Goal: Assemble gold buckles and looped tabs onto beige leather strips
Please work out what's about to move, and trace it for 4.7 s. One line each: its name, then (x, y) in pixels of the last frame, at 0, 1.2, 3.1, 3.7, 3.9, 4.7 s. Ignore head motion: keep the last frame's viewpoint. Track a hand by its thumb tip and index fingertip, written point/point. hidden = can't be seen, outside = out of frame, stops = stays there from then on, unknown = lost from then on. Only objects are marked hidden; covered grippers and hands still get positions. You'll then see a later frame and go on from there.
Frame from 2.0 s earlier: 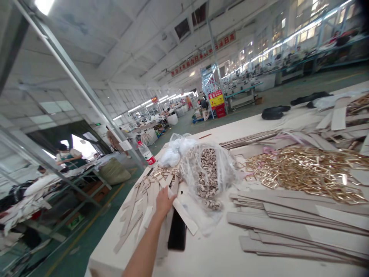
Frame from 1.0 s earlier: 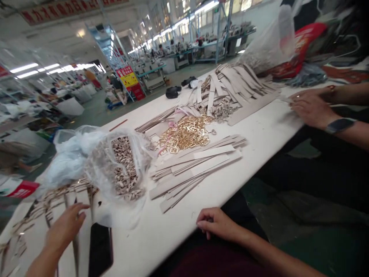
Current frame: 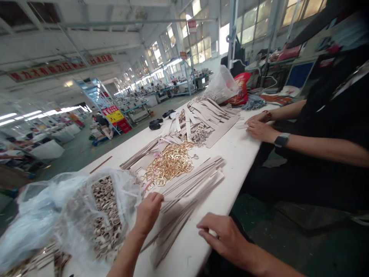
beige leather strip: (187, 189) (204, 262) (187, 227) (191, 230) (196, 233) (201, 236)
beige looped tab: hidden hidden (179, 231) (171, 226) (178, 229) (188, 226)
left hand: (160, 200)/(163, 201) (179, 245)/(181, 249) (183, 242)/(182, 221) (173, 231)/(175, 218) (181, 235)/(181, 222) (185, 223)/(188, 211)
right hand: (200, 235)/(195, 230) (182, 250)/(188, 262) (182, 219)/(178, 233) (184, 232)/(186, 240) (185, 230)/(186, 236) (189, 222)/(190, 220)

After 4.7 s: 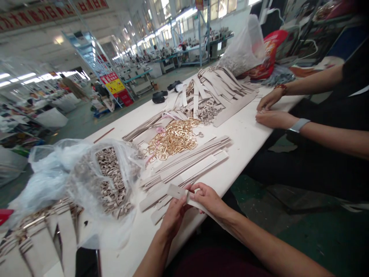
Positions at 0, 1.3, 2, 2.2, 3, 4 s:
beige leather strip: (199, 206) (206, 189) (197, 214) (200, 215) (201, 215) (189, 212)
gold buckle: hidden (167, 162) (166, 212) (171, 218) (182, 200) (171, 206)
beige looped tab: (188, 197) (195, 182) (190, 208) (193, 210) hidden hidden
left hand: (185, 194)/(189, 184) (162, 159)/(163, 159) (169, 199)/(179, 190) (174, 204)/(186, 196) (176, 195)/(180, 196) (183, 205)/(181, 205)
right hand: (189, 194)/(190, 192) (197, 178)/(194, 180) (188, 205)/(184, 200) (192, 206)/(187, 204) (184, 200)/(184, 197) (183, 208)/(190, 213)

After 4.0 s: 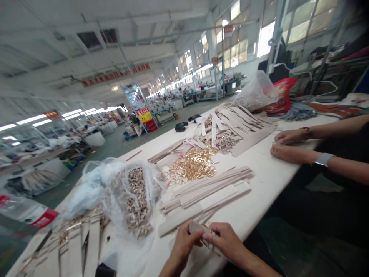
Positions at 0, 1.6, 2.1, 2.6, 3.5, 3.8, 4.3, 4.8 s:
beige leather strip: (209, 239) (202, 237) (201, 232) (205, 249) (205, 198) (199, 208) (199, 208) (205, 206)
gold buckle: (191, 228) (206, 233) (207, 236) (198, 236) (164, 226) (158, 232) (161, 234) (163, 232)
right hand: (203, 232)/(210, 241) (205, 239)/(210, 246) (205, 232)/(210, 239) (207, 241)/(210, 248) (173, 223)/(180, 215) (157, 221)/(156, 214) (143, 219)/(142, 218) (142, 210)/(143, 210)

